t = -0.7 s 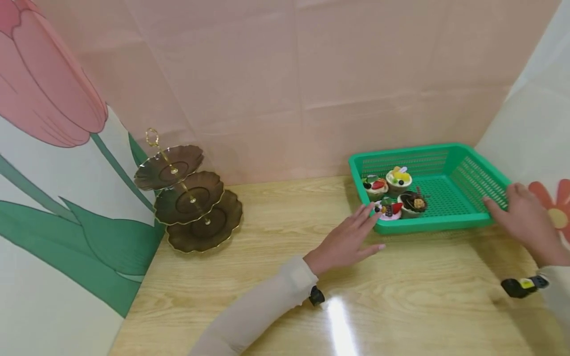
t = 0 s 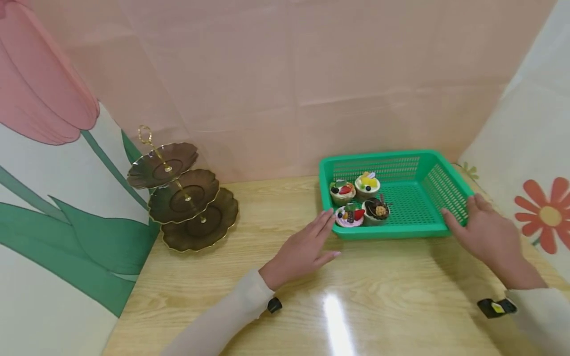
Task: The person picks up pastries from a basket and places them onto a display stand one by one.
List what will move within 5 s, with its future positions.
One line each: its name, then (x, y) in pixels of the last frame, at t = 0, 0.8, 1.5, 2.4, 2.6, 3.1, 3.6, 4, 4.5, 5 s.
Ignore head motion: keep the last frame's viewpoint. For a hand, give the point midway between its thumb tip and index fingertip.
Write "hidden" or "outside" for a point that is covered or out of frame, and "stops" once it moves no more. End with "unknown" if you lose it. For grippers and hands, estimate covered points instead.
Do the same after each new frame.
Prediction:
green plastic basket: (395, 197) (349, 208) stops
pink frosted strawberry cupcake: (350, 218) (350, 218) (350, 218) (350, 218) (350, 218) (310, 229) (311, 230) (313, 228) (312, 222) (309, 216)
left hand: (347, 235) (300, 246) (304, 244) (319, 222) (317, 229) (312, 239) (314, 238) (319, 232) (321, 222) (317, 217)
right hand: (468, 206) (419, 222) (420, 219) (423, 200) stops

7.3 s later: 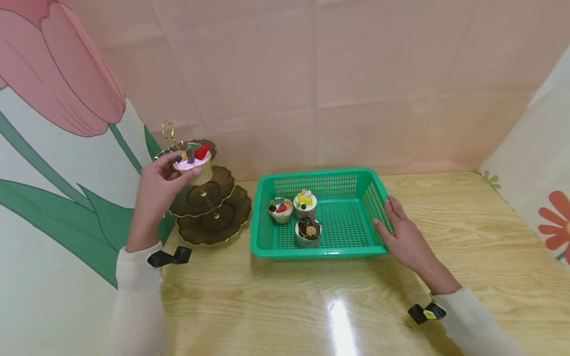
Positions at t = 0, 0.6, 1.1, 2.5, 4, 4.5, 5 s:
left hand: (203, 161) (199, 153) (198, 154) (197, 156) (204, 175) (254, 185) (274, 185)

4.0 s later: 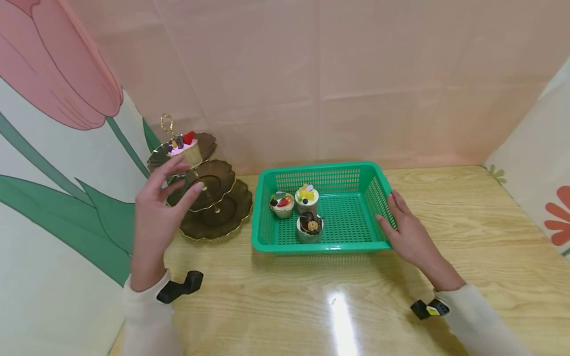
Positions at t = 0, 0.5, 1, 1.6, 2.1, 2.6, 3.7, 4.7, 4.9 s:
left hand: (203, 169) (254, 180) (275, 180) (289, 184) (294, 192) (295, 194) (291, 211) stops

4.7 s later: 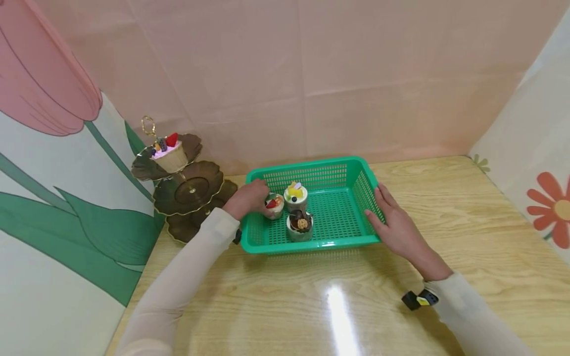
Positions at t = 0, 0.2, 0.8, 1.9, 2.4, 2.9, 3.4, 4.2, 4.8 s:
cream cupcake with mixed fruit and green leaf: (273, 206) (274, 205) (277, 206) (280, 208) (280, 207) (282, 207) (281, 203) (278, 195) (269, 192)
left hand: (280, 210) (281, 208) (286, 207) (290, 208) (290, 209) (291, 207) (290, 203) (289, 195) (280, 193)

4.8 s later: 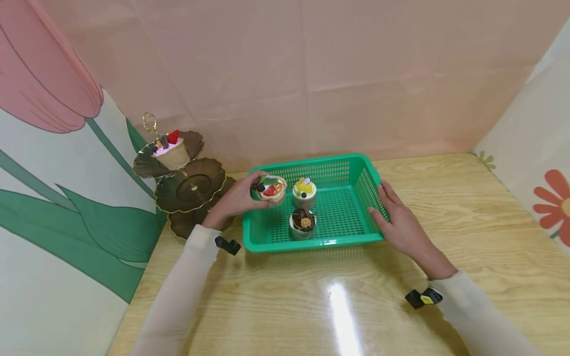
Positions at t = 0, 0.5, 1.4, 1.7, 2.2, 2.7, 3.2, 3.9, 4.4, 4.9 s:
cream cupcake with mixed fruit and green leaf: (272, 190) (259, 192) (227, 197) (214, 206) (186, 208) (158, 200) (129, 182) (121, 157) (129, 146) (137, 146)
left hand: (282, 191) (270, 192) (240, 199) (223, 206) (195, 210) (167, 200) (141, 183) (132, 156) (137, 145) (149, 144)

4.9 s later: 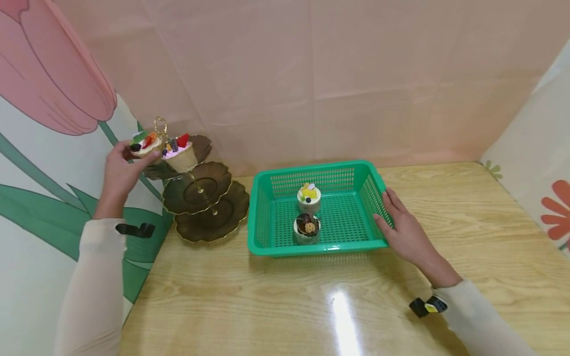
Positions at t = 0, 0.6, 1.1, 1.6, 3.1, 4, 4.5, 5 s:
left hand: (159, 147) (164, 150) (165, 152) (164, 151) (164, 174) (238, 198) (281, 207) (303, 212)

